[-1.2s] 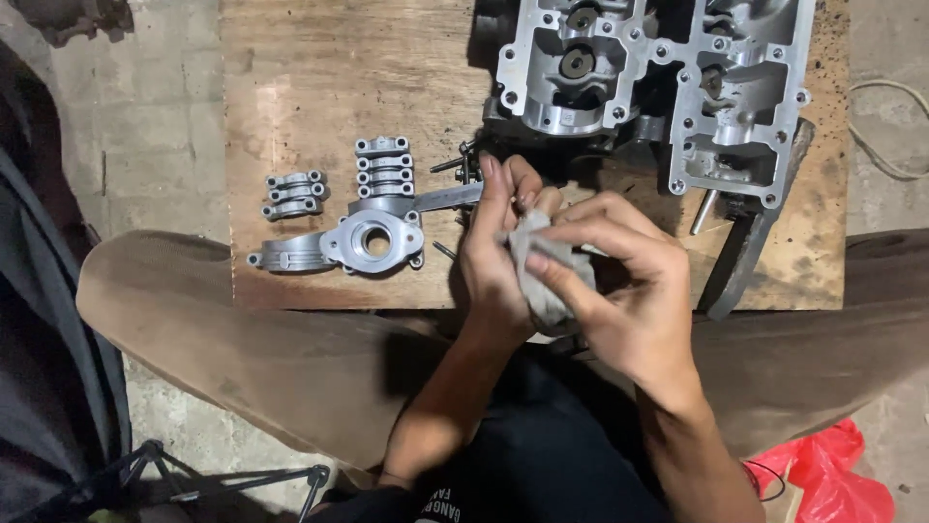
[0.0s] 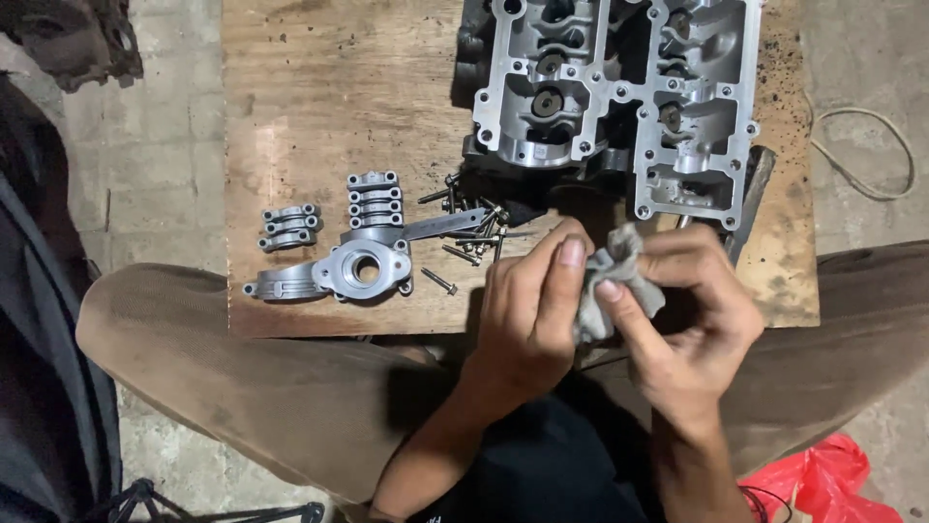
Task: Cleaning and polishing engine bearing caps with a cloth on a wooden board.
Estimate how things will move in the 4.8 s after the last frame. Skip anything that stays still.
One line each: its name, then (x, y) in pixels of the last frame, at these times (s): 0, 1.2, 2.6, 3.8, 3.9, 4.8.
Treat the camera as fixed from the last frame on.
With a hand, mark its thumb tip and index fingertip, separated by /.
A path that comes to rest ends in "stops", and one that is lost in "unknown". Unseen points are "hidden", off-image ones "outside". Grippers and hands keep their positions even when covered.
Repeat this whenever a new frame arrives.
grey cleaning cloth: (617, 288) (620, 291) (604, 279) (683, 251) (671, 244) (644, 260)
silver metal bearing cap: (597, 266) (565, 266) hidden (611, 277) (616, 273) (598, 251)
left hand: (577, 252)/(593, 267) (541, 245)/(567, 253) (564, 252)/(586, 264) (614, 299)/(610, 272) (623, 321)/(616, 270) (578, 276)/(597, 248)
right hand: (602, 283)/(633, 270) (634, 276)/(632, 241) (595, 280)/(603, 231) (739, 260)/(701, 223) (697, 260)/(674, 217) (630, 257)/(645, 214)

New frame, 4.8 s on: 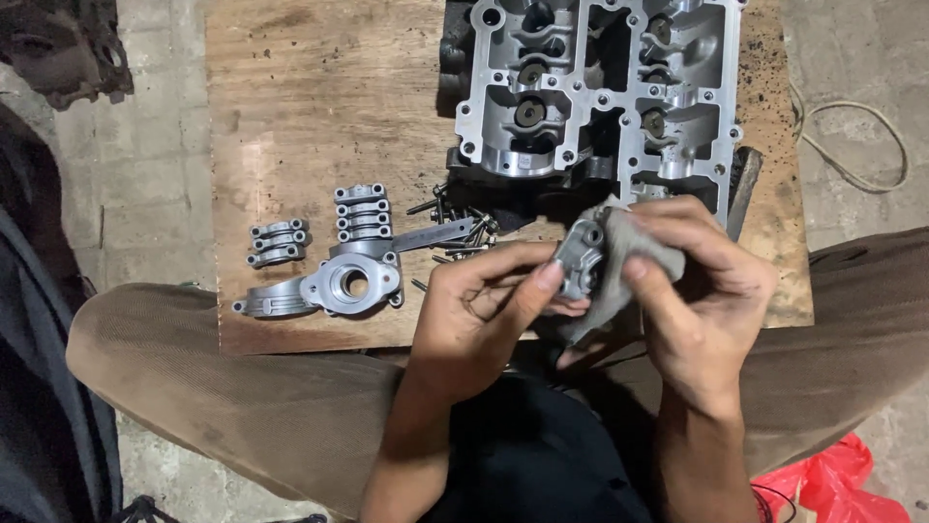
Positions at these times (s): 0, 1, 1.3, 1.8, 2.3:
grey cleaning cloth: (627, 269) (620, 274) (624, 278) (604, 278) (647, 273)
silver metal bearing cap: (579, 261) (588, 251) (592, 256) (574, 241) (566, 245)
left hand: (559, 287)/(579, 258) (567, 272)/(587, 252) (566, 274)/(584, 250) (557, 266)/(575, 240) (535, 263)/(561, 239)
right hand: (614, 266)/(626, 222) (608, 248)/(624, 228) (633, 223)/(646, 202) (598, 229)/(611, 198) (705, 212)/(714, 188)

